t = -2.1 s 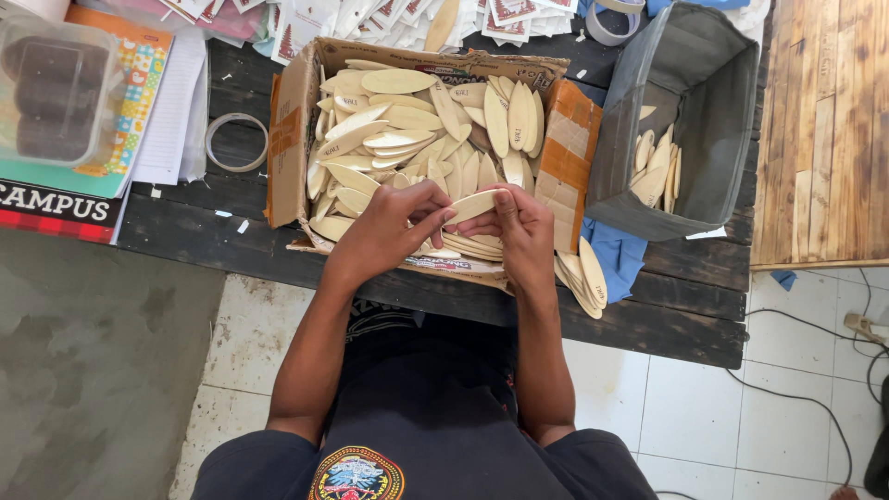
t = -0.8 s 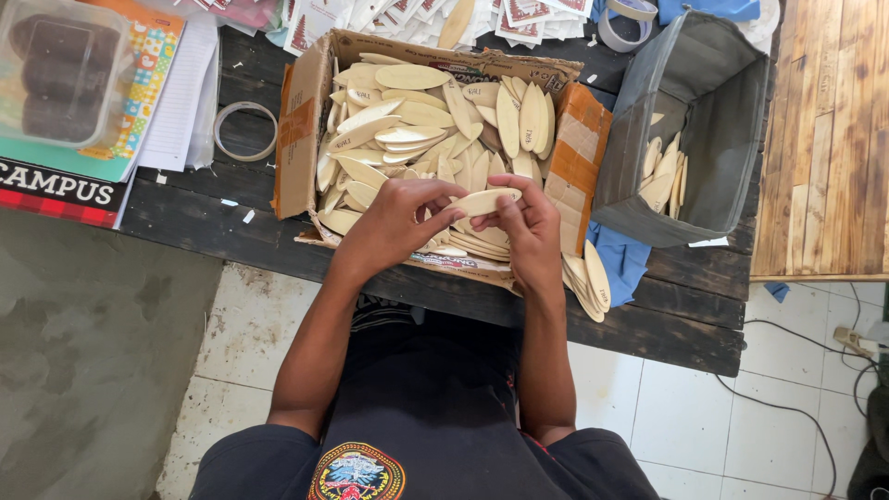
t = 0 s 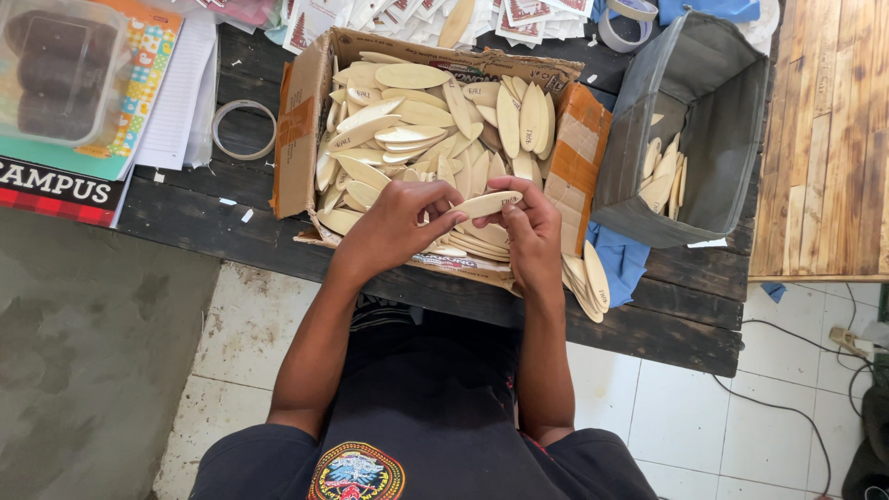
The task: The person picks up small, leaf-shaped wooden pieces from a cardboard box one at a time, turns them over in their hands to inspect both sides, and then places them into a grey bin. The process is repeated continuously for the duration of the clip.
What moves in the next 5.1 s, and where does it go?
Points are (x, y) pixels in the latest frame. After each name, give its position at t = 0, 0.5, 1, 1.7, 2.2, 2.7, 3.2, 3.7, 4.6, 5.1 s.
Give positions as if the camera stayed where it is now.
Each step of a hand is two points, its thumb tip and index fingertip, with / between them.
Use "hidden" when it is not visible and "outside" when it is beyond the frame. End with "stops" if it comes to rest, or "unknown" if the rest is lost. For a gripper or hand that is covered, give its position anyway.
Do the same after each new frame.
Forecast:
right hand: (507, 206)/(494, 182) (513, 201)/(493, 188) (509, 201)/(489, 187) (508, 204)/(489, 189) (496, 206)/(489, 190) (499, 206)/(487, 187) (506, 199)/(484, 185) (508, 198)/(485, 191) stops

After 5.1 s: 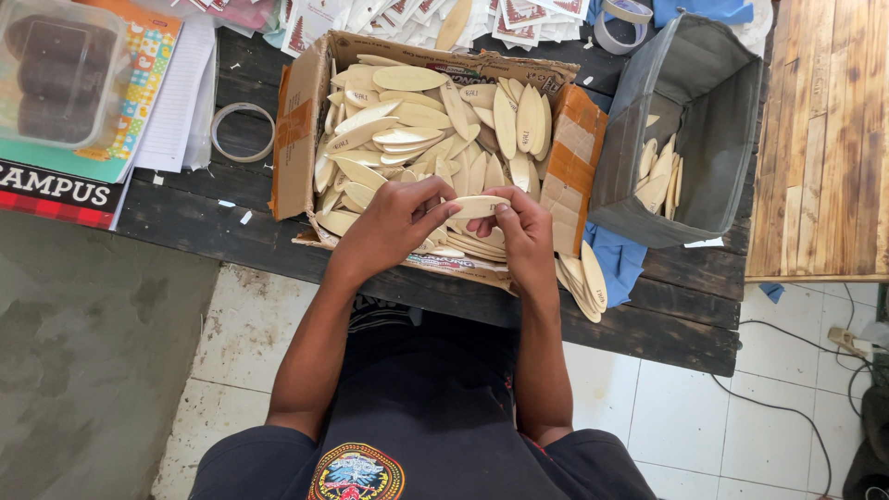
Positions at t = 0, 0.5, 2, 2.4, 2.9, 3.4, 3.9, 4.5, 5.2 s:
leaf-shaped wooden piece: (476, 207) (477, 205) (721, 156) (678, 159) (677, 158) (673, 159) (673, 154) hidden hidden
leaf-shaped wooden piece: hidden hidden (491, 231) (491, 231) (491, 231) (491, 231) (491, 231) (491, 231) (472, 224)
left hand: (451, 205)/(456, 205) (451, 203)/(456, 203) (470, 202)/(480, 169) (469, 211)/(478, 199) (468, 215)/(482, 197) (462, 217)/(467, 209) (460, 221)/(453, 225) (457, 224)/(459, 219) (455, 227)/(460, 217)
right hand: (500, 205)/(478, 197) (505, 207)/(476, 190) (694, 169)/(722, 172) (633, 185)/(646, 187) (628, 186)/(634, 187) (637, 171)/(638, 187) (655, 166)/(651, 172) (508, 223)/(505, 208) (486, 239)/(476, 215)

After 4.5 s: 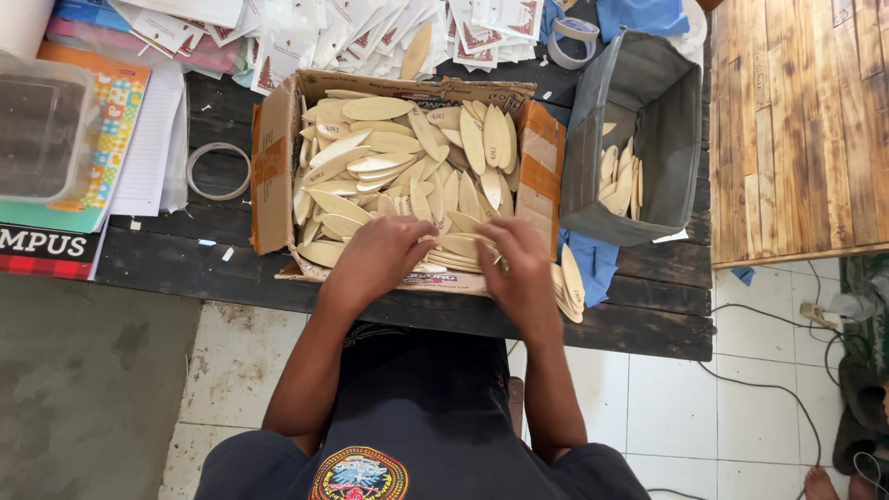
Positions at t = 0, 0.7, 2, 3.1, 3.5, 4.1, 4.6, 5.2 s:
leaf-shaped wooden piece: (464, 246) (448, 242) (441, 247) (442, 216) (448, 218) (448, 215) (450, 220) (452, 226)
left hand: (433, 243)/(434, 238) (432, 246)/(435, 236) (434, 230)/(423, 233) (422, 214)/(428, 194) (420, 222)/(429, 210) (429, 235)/(436, 206) (432, 237)/(437, 213) (434, 240)/(439, 220)
right hand: (481, 238)/(476, 225) (463, 255)/(450, 232) (448, 239)/(447, 236) (462, 228)/(454, 213) (475, 221)/(468, 206) (472, 226)/(470, 201) (482, 225)/(474, 208) (478, 229)/(477, 218)

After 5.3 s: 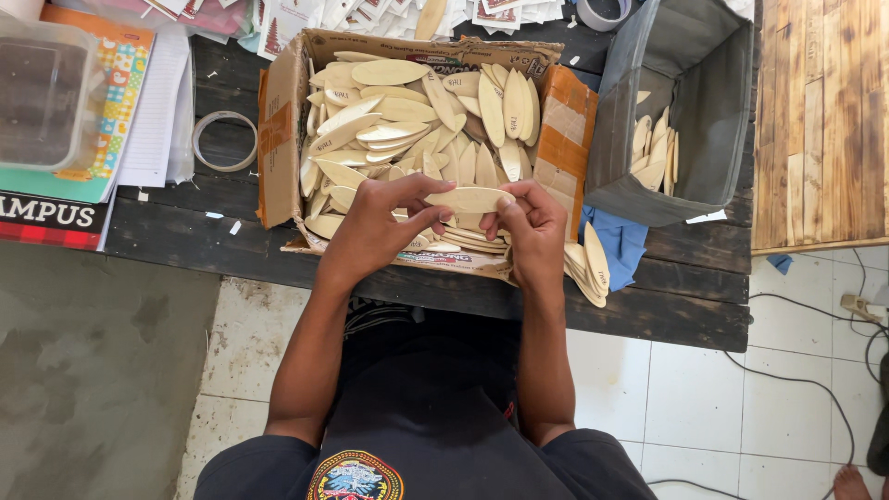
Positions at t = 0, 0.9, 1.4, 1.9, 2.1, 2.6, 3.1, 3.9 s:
right hand: (503, 198)/(495, 189) (508, 199)/(496, 187) (506, 200)/(492, 185) (490, 207)/(493, 186) (492, 206)/(494, 187) (492, 206)/(495, 189) (482, 206)/(487, 198) (483, 207)/(486, 194)

